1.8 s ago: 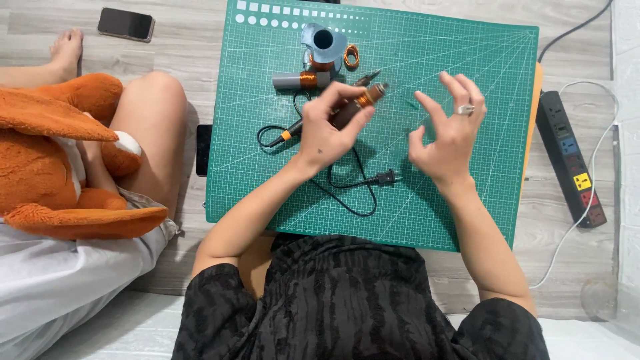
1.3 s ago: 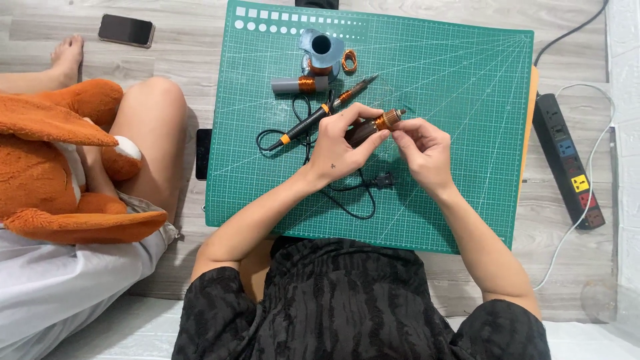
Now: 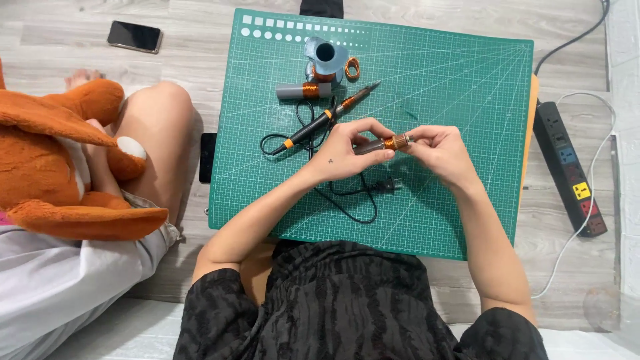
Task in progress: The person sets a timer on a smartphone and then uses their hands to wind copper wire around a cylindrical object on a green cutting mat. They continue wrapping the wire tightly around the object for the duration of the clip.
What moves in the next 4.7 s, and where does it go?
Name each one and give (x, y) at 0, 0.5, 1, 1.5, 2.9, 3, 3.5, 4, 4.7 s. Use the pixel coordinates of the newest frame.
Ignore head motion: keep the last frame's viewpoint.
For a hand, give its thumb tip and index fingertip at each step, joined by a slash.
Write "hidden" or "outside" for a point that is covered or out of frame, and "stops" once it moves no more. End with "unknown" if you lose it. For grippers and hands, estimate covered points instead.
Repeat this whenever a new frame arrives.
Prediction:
brown cylindrical tool with copper wire coil: (383, 145) (382, 168) (374, 144) (376, 132) (377, 161) (376, 163) (378, 157) (384, 136) (395, 159)
left hand: (391, 155)/(393, 135) (383, 180)/(391, 161) (379, 152)/(381, 138) (381, 141)/(381, 123) (382, 175)/(385, 156) (382, 175)/(383, 157) (387, 165)/(387, 149) (394, 144)/(387, 127) (398, 175)/(402, 150)
right hand: (403, 146)/(399, 140) (395, 148)/(397, 148) (393, 140)/(393, 145) (401, 145)/(394, 140) (393, 149)/(404, 149) (387, 149)/(399, 151) (395, 148)/(402, 152) (410, 149)/(405, 146) (411, 149)/(410, 147)

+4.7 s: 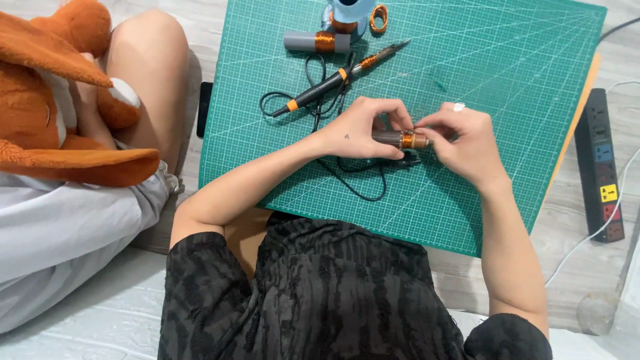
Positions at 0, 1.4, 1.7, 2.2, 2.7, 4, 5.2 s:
brown cylindrical tool with copper wire coil: (399, 139) (391, 138) (394, 124) (394, 116) (395, 141) (391, 110) (397, 146)
left hand: (400, 156)/(408, 130) (395, 153)/(403, 130) (399, 136)/(401, 116) (400, 125)/(402, 107) (397, 155)/(408, 120) (401, 118)/(400, 99) (402, 158)/(409, 125)
right hand: (419, 130)/(417, 127) (413, 119)/(424, 126) (412, 121)/(422, 128) (425, 122)/(419, 125) (419, 117)/(421, 121) (424, 124)/(411, 122) (417, 119)/(423, 118)

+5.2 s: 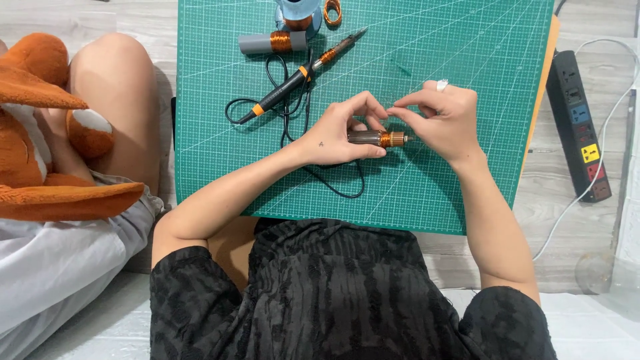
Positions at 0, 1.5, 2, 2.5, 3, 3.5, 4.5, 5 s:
brown cylindrical tool with copper wire coil: (376, 138) (365, 107) (368, 109) (378, 138) (375, 136) (367, 107) (379, 138) (378, 142)
left hand: (382, 149)/(385, 115) (375, 115)/(371, 97) (375, 118)/(376, 98) (386, 148)/(391, 127) (383, 149)/(384, 127) (377, 116)/(375, 93) (387, 152)/(391, 117) (383, 153)/(389, 118)
right hand: (393, 107)/(398, 106) (393, 113)/(393, 118) (404, 110)/(393, 114) (395, 114)/(396, 113) (392, 109)/(393, 113) (405, 105)/(390, 111) (395, 115)/(397, 113) (392, 108)/(401, 114)

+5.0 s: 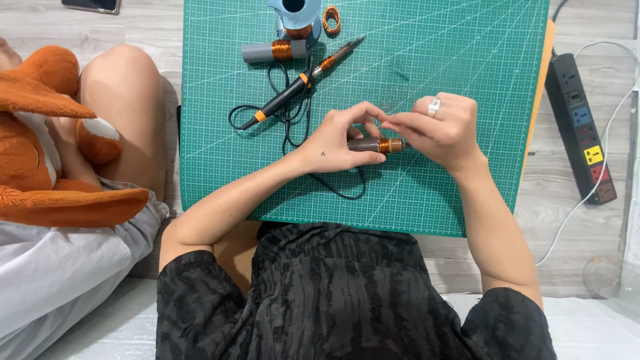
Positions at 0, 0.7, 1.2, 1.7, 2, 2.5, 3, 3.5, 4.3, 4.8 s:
brown cylindrical tool with copper wire coil: (375, 145) (366, 118) (356, 102) (358, 105) (365, 118) (372, 143) (372, 147) (368, 139) (359, 106) (373, 137)
left hand: (380, 156)/(386, 121) (373, 127)/(372, 107) (369, 110)/(363, 86) (371, 108)/(365, 87) (376, 127)/(376, 103) (377, 153)/(386, 116) (372, 157)/(383, 108) (375, 152)/(377, 131) (369, 115)/(365, 93) (383, 146)/(383, 125)
right hand: (388, 112)/(396, 117) (388, 117)/(392, 122) (393, 112)/(382, 120) (402, 112)/(387, 118) (402, 115)/(390, 123) (387, 120)/(382, 91) (380, 118)/(384, 83) (379, 121)/(386, 122) (387, 114)/(384, 119) (395, 131)/(388, 128)

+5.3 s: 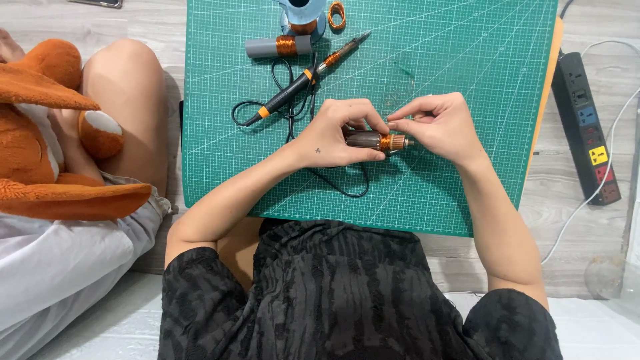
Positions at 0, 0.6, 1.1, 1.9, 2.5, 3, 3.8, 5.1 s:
brown cylindrical tool with copper wire coil: (376, 141) (368, 134) (365, 126) (362, 100) (371, 118) (371, 120) (370, 125) (372, 136)
left hand: (384, 154)/(388, 132) (369, 149)/(380, 110) (371, 133)/(378, 114) (372, 104)/(371, 85) (383, 128)/(383, 105) (381, 131)/(384, 107) (380, 136)/(382, 112) (374, 150)/(377, 126)
right hand: (392, 129)/(393, 121) (382, 113)/(412, 55) (386, 108)/(390, 114) (387, 115)/(382, 118) (391, 118)/(390, 115) (405, 120)/(387, 111) (396, 111)/(388, 109) (410, 88)/(412, 90)

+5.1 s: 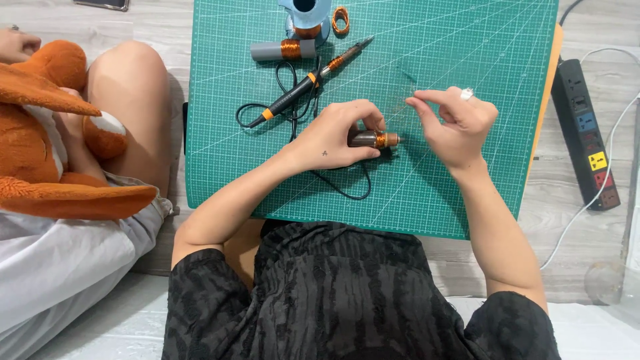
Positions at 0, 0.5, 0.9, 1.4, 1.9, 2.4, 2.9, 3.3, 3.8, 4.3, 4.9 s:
brown cylindrical tool with copper wire coil: (374, 139) (360, 107) (341, 82) (349, 88) (379, 159) (372, 151) (356, 104) (361, 108) (370, 147) (370, 147) (369, 142)
left hand: (375, 152)/(378, 129) (368, 114)/(366, 97) (352, 88)/(342, 71) (361, 96)/(357, 71) (380, 173)/(393, 150) (375, 163)/(380, 137) (367, 109)/(363, 94) (372, 117)/(370, 97) (373, 160)/(378, 129) (371, 161)/(378, 128) (372, 157)/(375, 135)
right hand: (412, 92)/(414, 94) (420, 85)/(421, 88) (403, 123)/(387, 113) (402, 134)/(379, 123) (395, 117)/(391, 101) (393, 114)/(405, 117) (393, 110)/(390, 114) (400, 110)/(384, 116) (384, 116)/(400, 121) (380, 121)/(409, 131) (384, 118)/(404, 127)

